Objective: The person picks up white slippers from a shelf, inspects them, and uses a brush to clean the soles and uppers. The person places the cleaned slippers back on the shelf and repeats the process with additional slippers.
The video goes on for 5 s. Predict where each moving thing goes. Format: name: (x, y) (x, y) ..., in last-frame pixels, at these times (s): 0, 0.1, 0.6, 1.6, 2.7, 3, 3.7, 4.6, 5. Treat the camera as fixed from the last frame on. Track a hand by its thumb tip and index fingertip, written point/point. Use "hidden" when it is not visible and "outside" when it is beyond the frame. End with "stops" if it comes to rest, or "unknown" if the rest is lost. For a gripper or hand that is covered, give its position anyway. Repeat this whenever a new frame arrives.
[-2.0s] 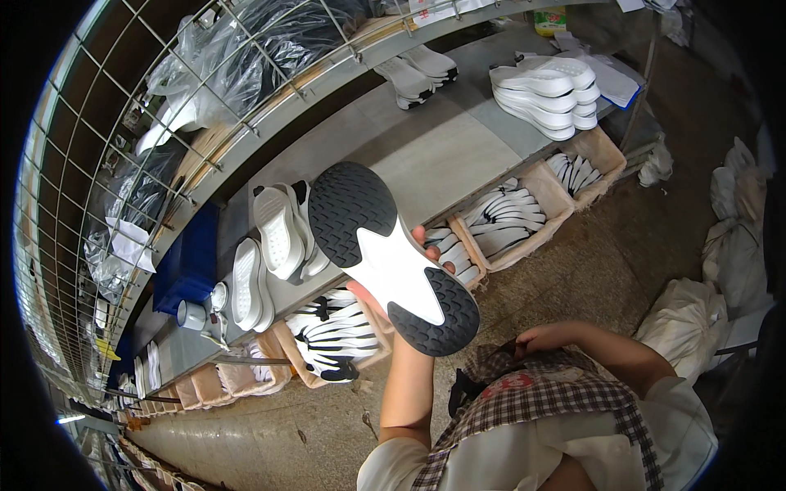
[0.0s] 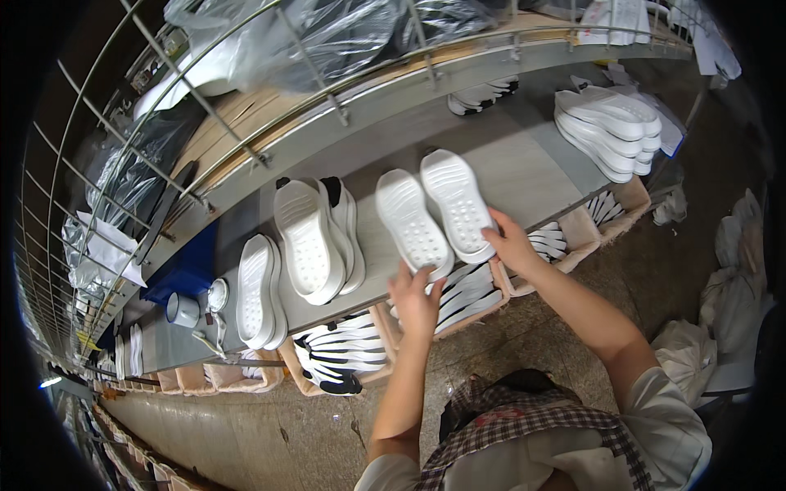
stack of three white and black soles: (468, 101) (468, 101) (468, 101) (444, 96) (705, 165) (724, 193) (723, 201) (714, 216) (715, 217)
left hand: (443, 283)/(432, 272) (447, 277)/(437, 266) (496, 284)/(478, 259) (485, 92)/(467, 86) (711, 203)/(696, 189) (730, 214)/(713, 202) (717, 192)/(710, 186) (707, 196)/(708, 211) (704, 198)/(705, 205)
right hand: (482, 233)/(483, 210) (487, 226)/(488, 205) (549, 305)/(545, 303) (633, 297)/(629, 298) (725, 191)/(705, 185) (738, 227)/(726, 212) (742, 230)/(733, 212) (736, 214)/(715, 218) (739, 217)/(721, 219)

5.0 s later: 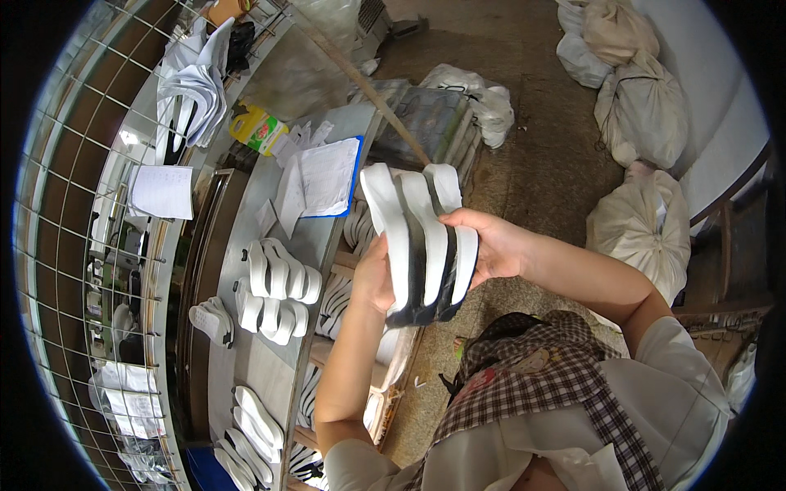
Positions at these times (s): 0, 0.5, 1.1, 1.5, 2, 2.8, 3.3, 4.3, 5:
stack of three white and black soles: (420, 243) (404, 229) (394, 231) (389, 237) (396, 240) (413, 248) (406, 253) (401, 257) (413, 265)
left hand: (391, 234)/(409, 229) (383, 239)/(402, 222) (367, 247)/(397, 222) (365, 245)/(391, 222) (363, 250)/(382, 220) (396, 249)/(410, 233) (387, 252)/(414, 234) (404, 264)/(401, 242) (433, 302)/(395, 248)
right hand: (441, 215)/(425, 242) (436, 245)/(437, 193) (447, 265)/(442, 210) (450, 279)/(444, 218) (458, 274)/(441, 231) (476, 239)/(446, 222) (477, 247)/(447, 227) (473, 268)/(446, 228) (473, 305)/(448, 237)

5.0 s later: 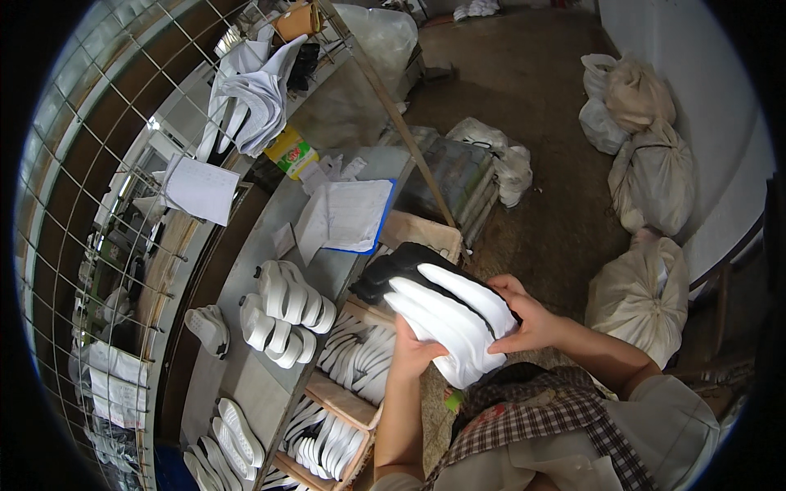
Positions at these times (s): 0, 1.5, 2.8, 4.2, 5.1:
stack of three white and black soles: (438, 311) (391, 327) (436, 310) (440, 311) (434, 289)
left hand: (452, 347)/(420, 293) (396, 334)/(424, 292) (412, 313)/(434, 294) (405, 312)/(401, 302) (309, 315)/(280, 280)
right hand: (491, 352)/(477, 288) (533, 265)/(503, 271) (467, 287)/(449, 278) (459, 282)/(432, 297) (471, 258)/(432, 270)

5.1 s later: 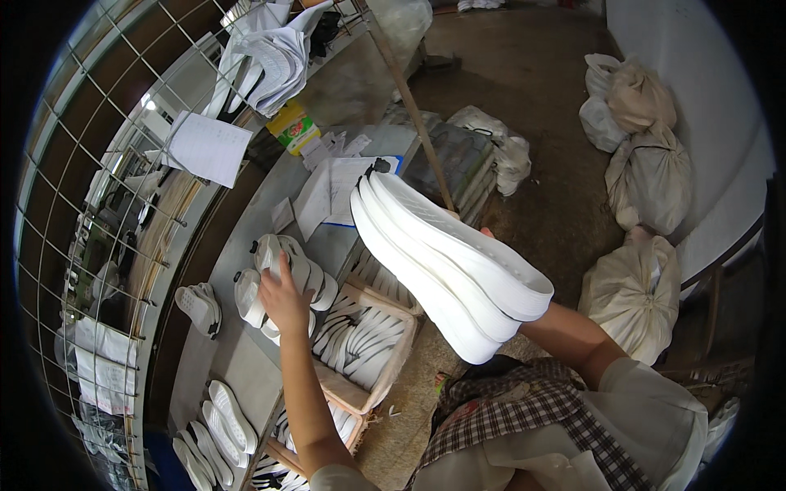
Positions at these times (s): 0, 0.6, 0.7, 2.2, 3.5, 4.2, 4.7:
stack of three white and black soles: (445, 264) (442, 262) (443, 262) (528, 384) (384, 235) hidden hidden
white shoe sole with black toe tip: (269, 258) (263, 255) (263, 251) (535, 355) (365, 230) hidden hidden
left hand: (307, 292)/(280, 253) (293, 285)/(261, 255) (294, 286)/(260, 259) (485, 387)/(483, 365) (386, 256)/(372, 242) (421, 354)/(421, 333) (207, 344)/(196, 353)
right hand: (482, 234)/(443, 244) (481, 230)/(445, 237) (480, 230)/(445, 236) (526, 336)/(516, 339) (510, 392)/(509, 396) (548, 377)/(551, 376) (525, 360)/(528, 360)

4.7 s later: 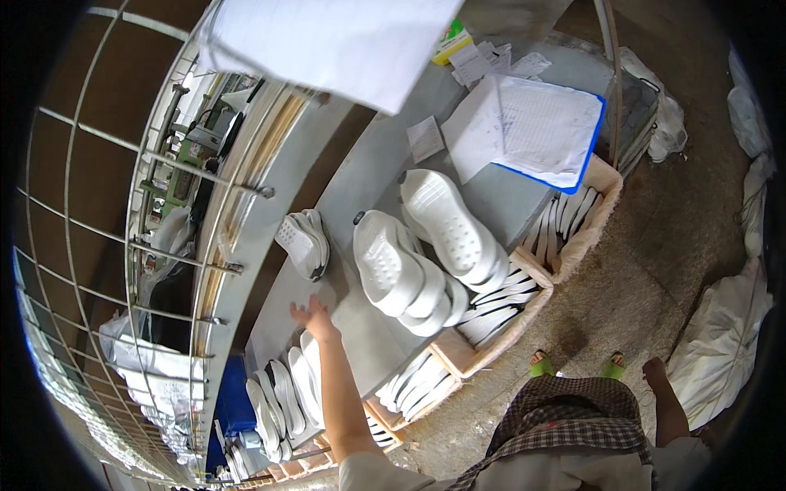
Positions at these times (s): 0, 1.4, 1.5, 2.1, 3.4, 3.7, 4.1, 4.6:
stack of three white and black soles: (302, 243) (558, 255) (558, 255) (576, 256) (599, 311) (596, 304) (588, 266) (586, 274)
left hand: (310, 296)/(294, 303) (608, 360)/(609, 316) (613, 343)/(611, 304) (624, 324)/(628, 291) (612, 325)/(626, 327) (623, 328)/(630, 320) (624, 340)/(632, 307) (634, 345)/(650, 310)
right hand: (641, 368)/(642, 369) (673, 405)/(677, 289) (673, 411)/(681, 293) (688, 402)/(697, 301) (682, 322)/(641, 349) (688, 318)/(638, 340) (706, 360)/(695, 306) (699, 398)/(706, 330)

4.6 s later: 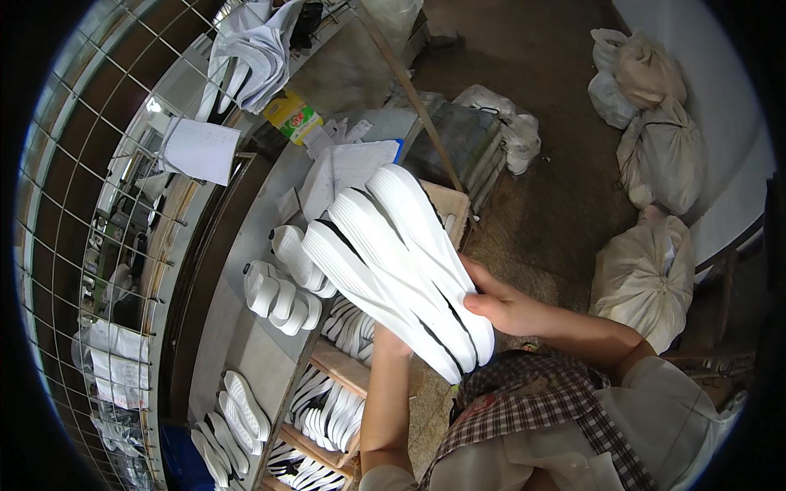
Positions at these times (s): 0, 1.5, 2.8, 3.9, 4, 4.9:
stack of three white and black soles: (403, 270) (440, 298) (407, 290) (409, 296) (413, 298) (396, 306)
right hand: (463, 300)/(441, 252) (465, 272)/(446, 238) (470, 265)/(451, 262) (478, 312)/(448, 268) (481, 313)/(450, 266) (439, 373)/(428, 272)

